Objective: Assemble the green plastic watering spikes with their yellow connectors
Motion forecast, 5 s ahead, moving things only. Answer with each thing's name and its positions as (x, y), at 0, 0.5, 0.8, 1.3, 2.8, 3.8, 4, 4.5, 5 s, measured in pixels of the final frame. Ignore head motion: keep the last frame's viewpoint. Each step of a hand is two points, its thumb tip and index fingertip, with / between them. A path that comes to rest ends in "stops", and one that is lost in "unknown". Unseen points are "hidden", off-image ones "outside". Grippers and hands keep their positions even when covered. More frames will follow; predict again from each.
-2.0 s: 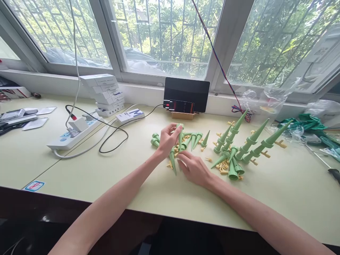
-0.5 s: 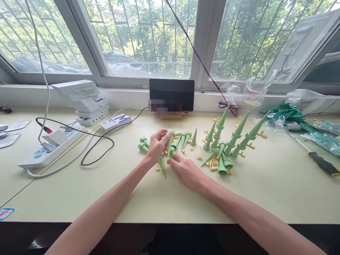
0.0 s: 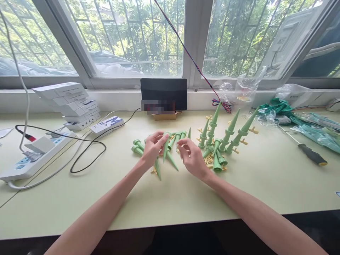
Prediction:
green plastic watering spike: (166, 147) (172, 151) (172, 151) (172, 152) (176, 151) stops
left hand: (171, 136)/(169, 138) (177, 141)/(176, 140) (177, 141)/(176, 141) (177, 141)/(176, 141) (178, 141)/(178, 141) (181, 146)/(182, 142) (182, 147)/(182, 143) (182, 148)/(182, 144) (181, 144)/(179, 143)
right hand: (180, 146)/(177, 146) (181, 144)/(182, 143) (180, 144)/(182, 143) (180, 144)/(182, 144) (183, 143)/(185, 141) (185, 142)/(185, 144) (185, 141)/(185, 144) (186, 141)/(186, 145) (183, 142)/(183, 147)

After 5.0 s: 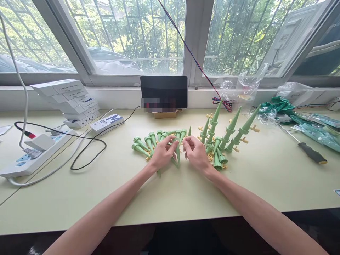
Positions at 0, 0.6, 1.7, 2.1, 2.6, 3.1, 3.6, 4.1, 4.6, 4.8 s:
right hand: (183, 140)/(183, 145) (181, 142)/(182, 143) (182, 142)/(185, 151) (183, 140)/(188, 153) (184, 139)/(190, 154) (182, 142)/(181, 147) (181, 144)/(186, 151) (182, 143)/(188, 152) stops

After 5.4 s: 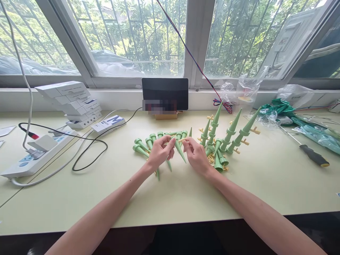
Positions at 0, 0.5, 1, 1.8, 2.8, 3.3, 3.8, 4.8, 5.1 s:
small yellow connector: (182, 140) (182, 144) stops
left hand: (178, 140)/(174, 145) (181, 144)/(177, 145) (180, 147)/(178, 147) (181, 149)/(183, 148) (181, 144)/(180, 143) (182, 148)/(182, 146) (182, 145)/(180, 145) stops
right hand: (184, 142)/(183, 146) (184, 142)/(185, 149) (184, 143)/(188, 152) (182, 143)/(193, 152) (183, 144)/(187, 154) (182, 145)/(190, 153) (182, 143)/(185, 154) stops

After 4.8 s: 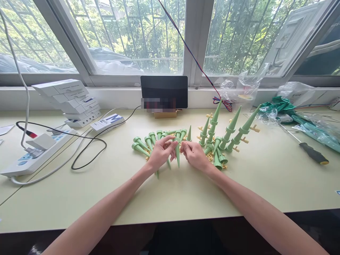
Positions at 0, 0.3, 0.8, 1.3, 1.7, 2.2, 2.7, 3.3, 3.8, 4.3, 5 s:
left hand: (179, 142)/(178, 141) (181, 144)/(179, 142) (180, 144)/(179, 142) (179, 142)/(178, 142) (180, 142)/(179, 143) (179, 143)/(179, 146) (177, 144)/(177, 146) (182, 143)/(178, 148) (179, 144)/(176, 150) stops

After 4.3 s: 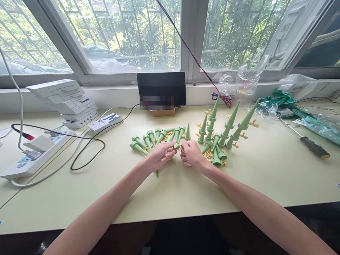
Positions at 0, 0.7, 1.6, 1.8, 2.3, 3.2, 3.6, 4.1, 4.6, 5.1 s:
green plastic watering spike: (176, 147) (177, 154) (173, 154) (173, 154) (172, 155) (173, 156) (171, 152) (171, 150) stops
left hand: (176, 142)/(175, 148) (178, 145)/(175, 150) (175, 144)/(173, 147) (173, 141)/(172, 145) (173, 142)/(173, 146) (175, 146)/(172, 148) (172, 141)/(170, 144) (171, 140)/(169, 143) (172, 140)/(171, 142) (173, 140)/(172, 142)
right hand: (180, 141)/(185, 150) (182, 141)/(184, 149) (182, 146)/(173, 142) (181, 147)/(172, 142) (180, 148)/(177, 149) (182, 144)/(181, 146) (183, 141)/(181, 144) (183, 140)/(182, 144) (181, 140)/(181, 146) (181, 140)/(180, 146)

